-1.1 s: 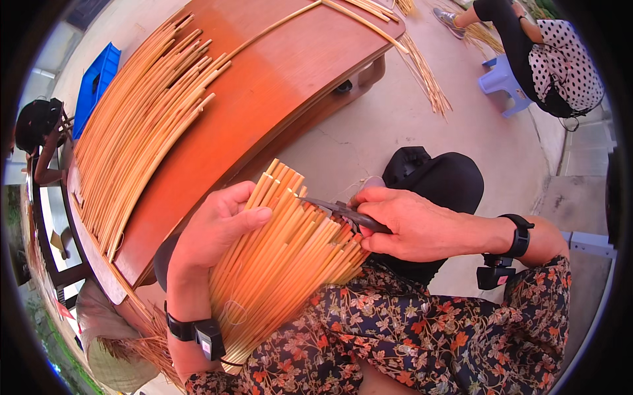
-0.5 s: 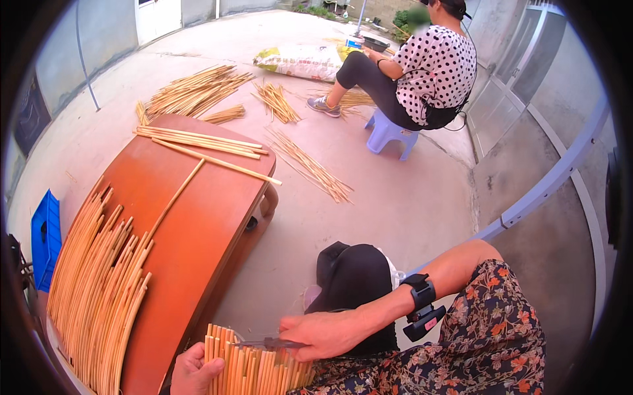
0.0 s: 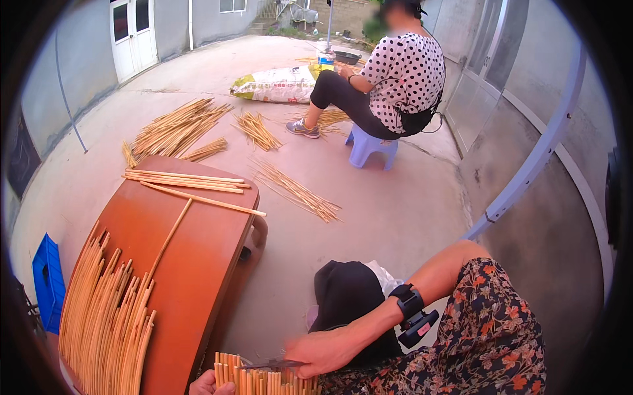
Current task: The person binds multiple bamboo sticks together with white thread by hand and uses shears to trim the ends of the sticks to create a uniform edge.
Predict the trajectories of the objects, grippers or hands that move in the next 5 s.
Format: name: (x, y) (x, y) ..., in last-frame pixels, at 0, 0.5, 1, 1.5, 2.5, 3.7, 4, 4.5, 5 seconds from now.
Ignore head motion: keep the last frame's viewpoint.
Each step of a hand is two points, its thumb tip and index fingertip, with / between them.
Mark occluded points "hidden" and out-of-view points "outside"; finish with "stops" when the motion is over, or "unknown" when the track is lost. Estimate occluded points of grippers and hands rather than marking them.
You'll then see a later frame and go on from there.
thread-bound bundle of bamboo sticks: (259, 387) outside stops
dark metal shears: (276, 364) (287, 369) (296, 362) (285, 359) (286, 361) (291, 359) (290, 359) (289, 359) (282, 362)
left hand: (232, 385)/(234, 375) (240, 386)/(240, 374) (243, 383)/(244, 372) (240, 381)/(244, 372) (239, 382)/(243, 371) (249, 382)/(251, 373) stops
right hand: (301, 372)/(304, 365) (309, 379)/(314, 369) (320, 371)/(321, 365) (309, 369)/(311, 364) (311, 368)/(311, 362) (315, 370)/(321, 362) (318, 368)/(317, 364) (315, 366)/(310, 364) (310, 377)/(310, 369)

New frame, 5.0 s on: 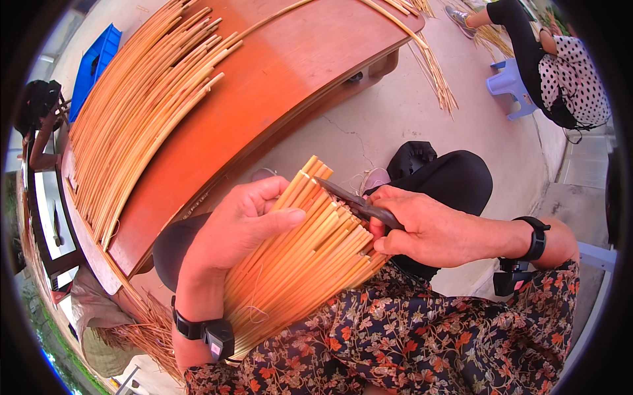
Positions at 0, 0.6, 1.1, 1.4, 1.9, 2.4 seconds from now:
dark metal shears: (361, 204) (363, 207) (368, 206) (371, 207) (365, 202) (373, 207)
right hand: (383, 245)/(386, 235) (375, 236)/(389, 229) (395, 237)/(397, 231) (406, 233)/(400, 226) (392, 237)/(390, 233) (400, 242)/(399, 237)

